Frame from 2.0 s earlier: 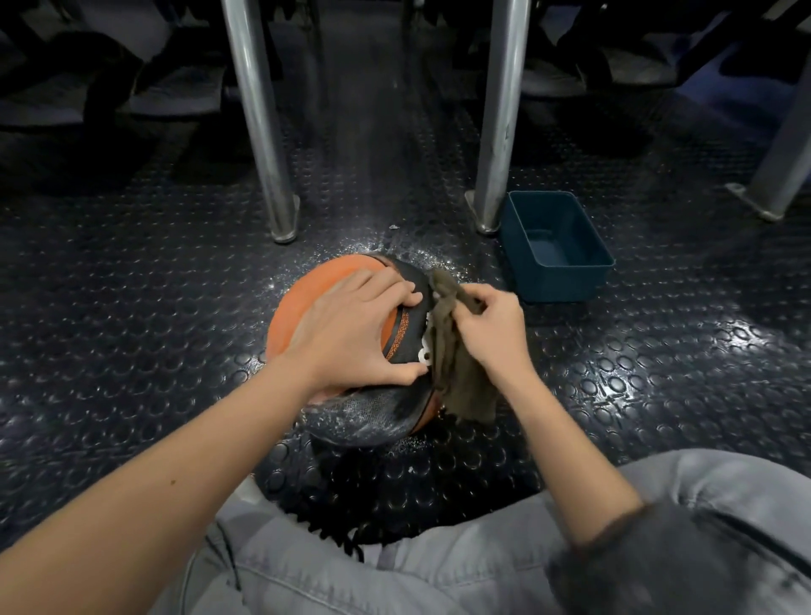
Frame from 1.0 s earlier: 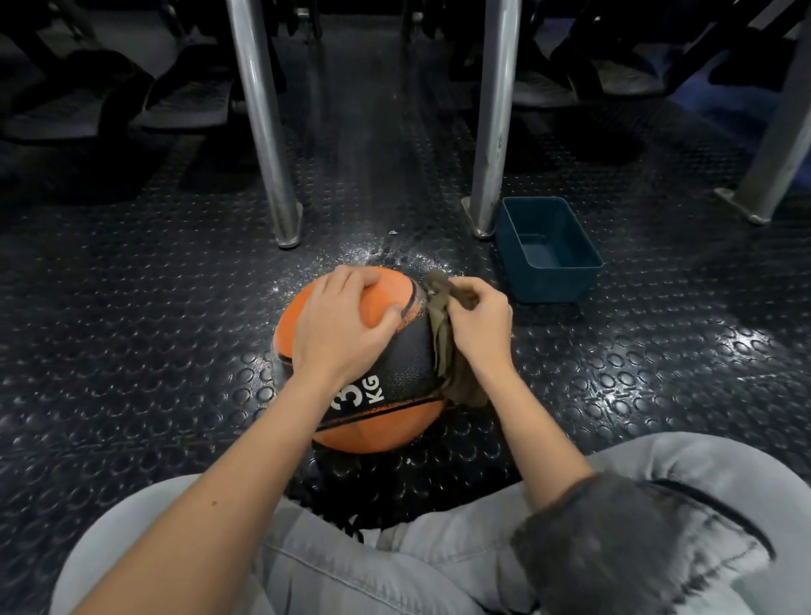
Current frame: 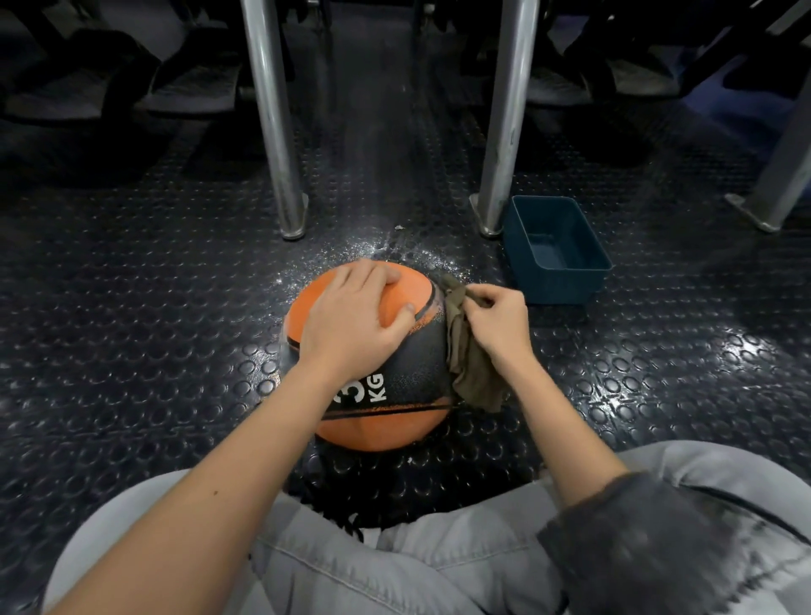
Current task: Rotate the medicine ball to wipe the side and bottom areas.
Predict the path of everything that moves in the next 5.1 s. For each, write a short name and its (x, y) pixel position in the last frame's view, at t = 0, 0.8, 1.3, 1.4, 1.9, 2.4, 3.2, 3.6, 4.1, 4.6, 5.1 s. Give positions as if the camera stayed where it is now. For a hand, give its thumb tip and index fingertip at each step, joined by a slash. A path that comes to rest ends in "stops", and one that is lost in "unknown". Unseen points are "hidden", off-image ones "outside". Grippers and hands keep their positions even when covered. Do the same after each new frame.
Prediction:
olive green cloth: (468, 346) (449, 362) (451, 365) (467, 350) (472, 391) (528, 288) (465, 346) stops
left hand: (413, 302)/(398, 276) (409, 304)/(398, 283) (408, 315)/(399, 288) (405, 316)/(399, 291) (401, 320)/(402, 301) (403, 266)/(384, 250) (394, 269)/(397, 255) (393, 274)/(396, 256) (390, 276)/(395, 259) (388, 279)/(401, 263) (389, 271)/(406, 264)
right hand: (462, 294)/(455, 288) (448, 307)/(442, 303) (450, 314)/(446, 306) (460, 297)/(455, 296) (476, 337)/(471, 335) (541, 226)/(547, 211) (467, 300)/(452, 285) (465, 296)/(454, 280) (468, 299)/(453, 283) (472, 305)/(457, 288) (470, 298)/(455, 283)

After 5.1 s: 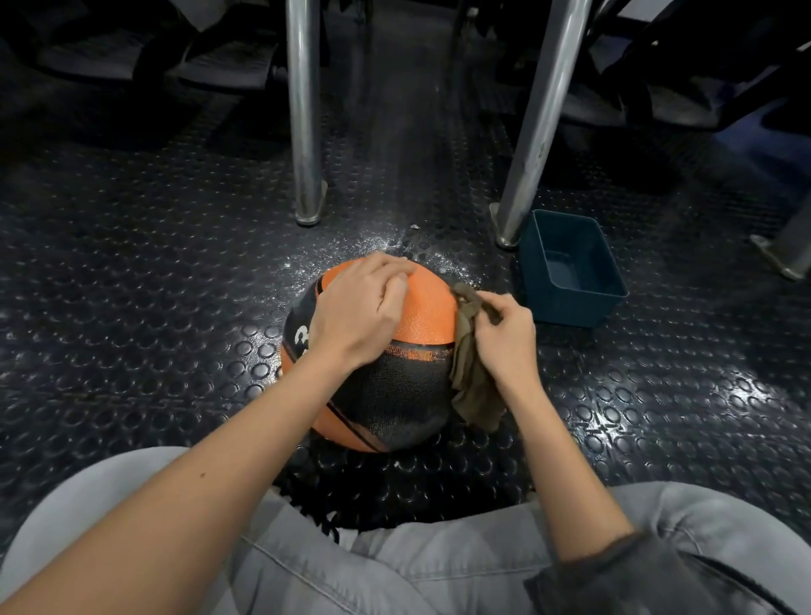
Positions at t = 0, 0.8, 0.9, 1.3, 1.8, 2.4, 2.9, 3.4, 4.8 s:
orange and black medicine ball: (374, 355) (385, 348) (385, 348) (391, 347) (385, 345) (389, 354) (380, 354) (397, 351) (391, 355)
olive green cloth: (471, 359) (471, 354) (447, 361) (483, 370) (476, 388) (484, 365) (482, 365) (486, 354) (428, 349)
left hand: (400, 269)/(418, 264) (416, 381)/(429, 262) (421, 379)/(431, 260) (428, 373)/(434, 258) (415, 358)/(424, 256) (381, 265)/(390, 264) (382, 274)/(382, 263) (428, 276)/(426, 264) (413, 281)/(424, 272)
right hand: (479, 307)/(465, 290) (474, 304)/(475, 285) (454, 311)/(446, 297) (489, 314)/(484, 302) (492, 339)/(489, 329) (480, 306)/(477, 300) (476, 304)/(474, 294) (489, 297)/(486, 292) (430, 301)/(429, 293)

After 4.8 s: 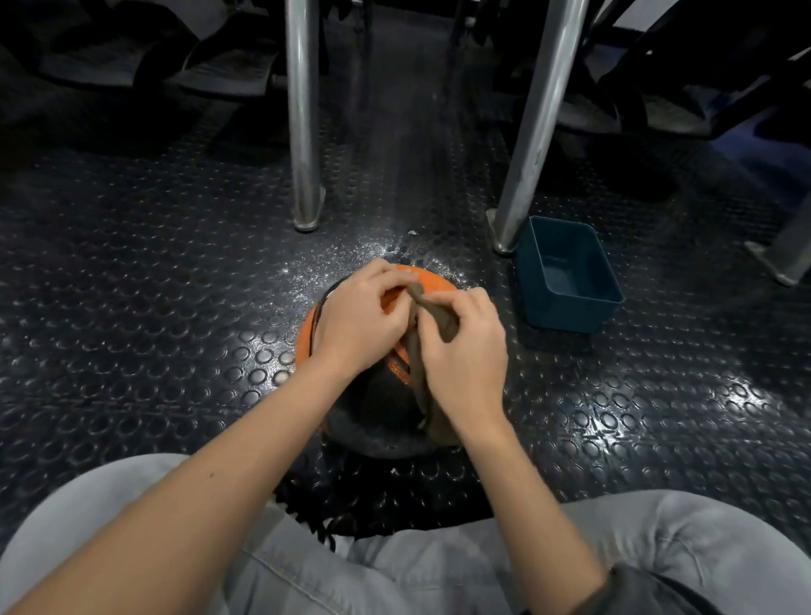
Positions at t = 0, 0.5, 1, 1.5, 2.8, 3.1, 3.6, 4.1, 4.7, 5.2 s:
orange and black medicine ball: (388, 361) (390, 359) (399, 359) (400, 360) (406, 363) (407, 363) (404, 366) (400, 356) (380, 349) (381, 354)
olive green cloth: (424, 355) (434, 360) (485, 369) (485, 365) (480, 386) (437, 392) (422, 395) (420, 395) (446, 309) (446, 339)
left hand: (410, 287)/(421, 278) (414, 282)/(422, 275) (431, 371)/(431, 276) (438, 377)/(430, 273) (385, 303)/(380, 277) (376, 283)/(387, 272) (385, 288)/(398, 272) (363, 261)/(371, 254) (366, 262)/(362, 257) (376, 264)/(371, 257)
right hand: (426, 308)/(426, 300) (447, 309)/(441, 301) (493, 306)/(487, 307) (491, 304)/(484, 302) (495, 324)/(493, 318) (449, 337)/(449, 329) (424, 333)/(427, 327) (434, 351)/(436, 344) (433, 255)/(433, 254) (441, 277)/(443, 274)

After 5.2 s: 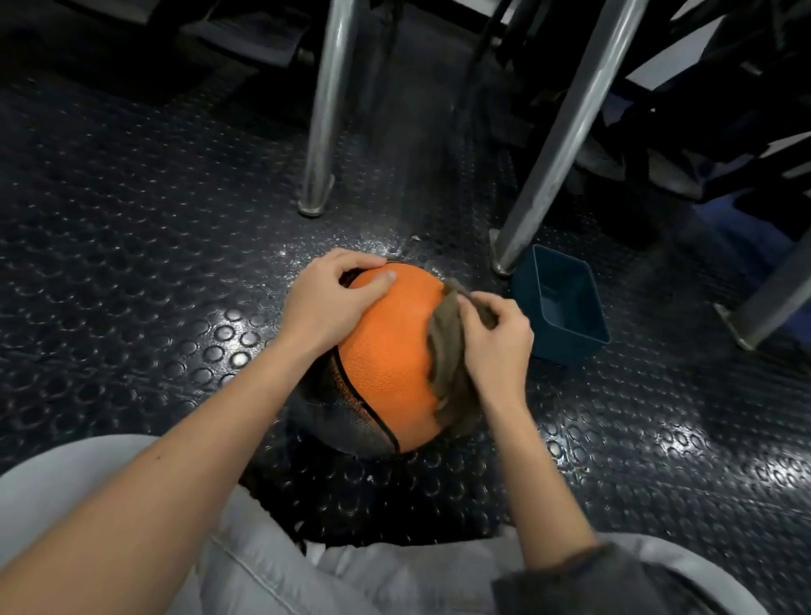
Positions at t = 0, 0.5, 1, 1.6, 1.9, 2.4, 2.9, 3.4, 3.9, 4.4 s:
orange and black medicine ball: (385, 360) (386, 361) (399, 357) (385, 335) (382, 336) (380, 342) (382, 344) (378, 343) (375, 343) (372, 338)
olive green cloth: (451, 355) (422, 355) (432, 369) (445, 373) (401, 401) (407, 405) (422, 350) (418, 334) (437, 309) (444, 377)
left hand: (397, 268)/(392, 260) (412, 276)/(405, 262) (436, 267)/(428, 260) (434, 255)/(408, 236) (426, 245)/(413, 235) (421, 247)/(414, 240) (417, 250)/(415, 244) (411, 250)/(411, 244) (408, 248)/(408, 242) (402, 245)/(405, 240)
right hand: (458, 293)/(458, 290) (435, 294)/(436, 292) (453, 316)/(454, 313) (480, 334)/(475, 326) (431, 371)/(429, 359) (434, 356)/(433, 347) (447, 305)/(443, 296) (441, 283)/(434, 276) (461, 275)/(457, 257) (471, 349)/(474, 322)

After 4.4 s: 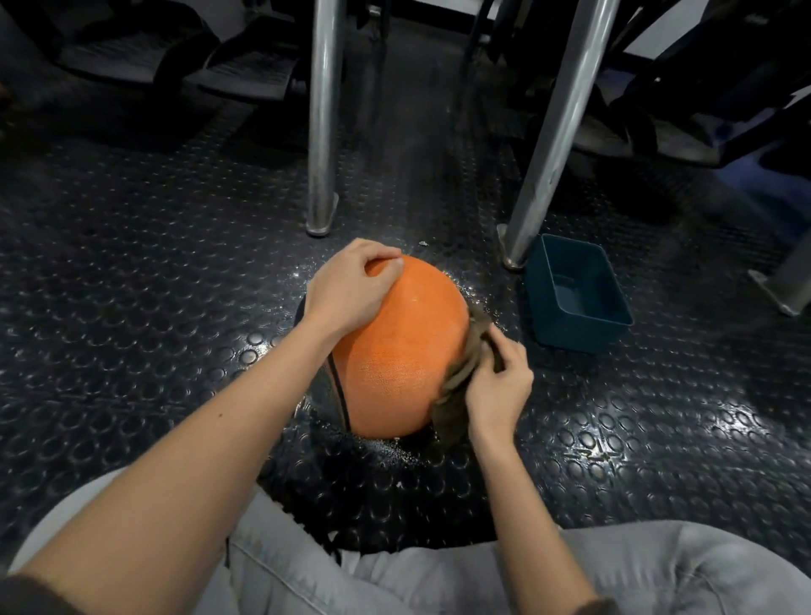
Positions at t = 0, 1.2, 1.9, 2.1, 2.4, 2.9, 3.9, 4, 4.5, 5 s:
orange and black medicine ball: (384, 346) (384, 336) (445, 343) (433, 344) (419, 340) (422, 338) (442, 351) (440, 347) stops
olive green cloth: (460, 377) (452, 367) (496, 324) (467, 326) (483, 326) (477, 314) (488, 335) (470, 347) stops
left hand: (402, 252)/(405, 248) (326, 273)/(290, 298) (360, 318)/(385, 348) (379, 286)/(369, 259) (416, 338)/(390, 259) (442, 378)/(406, 260) (485, 392)/(446, 291) (483, 386)/(442, 290) (478, 388)/(441, 286) (472, 380)/(435, 281)
right hand: (484, 346)/(484, 319) (480, 336)/(482, 314) (524, 298)/(512, 272) (491, 306)/(481, 274) (498, 299)/(484, 271) (488, 276)/(472, 260) (499, 297)/(491, 287) (479, 319)/(471, 305) (484, 310)/(474, 302) (475, 311)/(464, 303)

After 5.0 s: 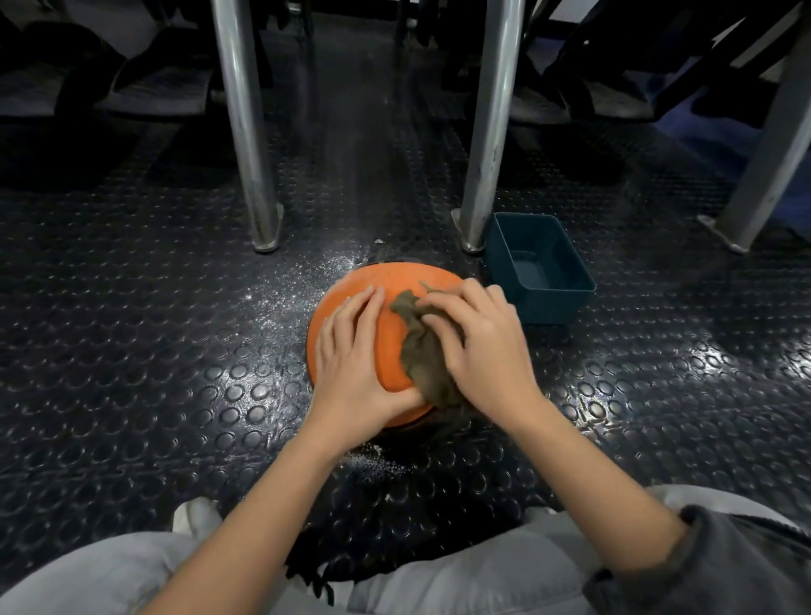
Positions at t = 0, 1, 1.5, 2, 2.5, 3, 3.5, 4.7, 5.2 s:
orange and black medicine ball: (395, 351) (398, 348) (394, 348) (391, 341) (386, 337) (382, 334) (375, 332) (398, 328) (372, 359)
olive green cloth: (427, 349) (424, 336) (427, 327) (415, 341) (408, 338) (416, 334) (400, 342) (475, 340) (466, 346)
left hand: (436, 383)/(383, 284) (445, 386)/(390, 282) (439, 381)/(381, 280) (428, 366)/(376, 269) (424, 379)/(376, 273) (418, 373)/(366, 268) (408, 362)/(354, 265) (439, 379)/(396, 282) (416, 406)/(403, 279)
right hand: (427, 310)/(416, 303) (428, 308)/(408, 310) (430, 301)/(413, 301) (426, 324)/(408, 324) (419, 324)/(404, 321) (424, 325)/(409, 324) (403, 333)/(388, 334) (484, 286)/(463, 271) (462, 295)/(440, 288)

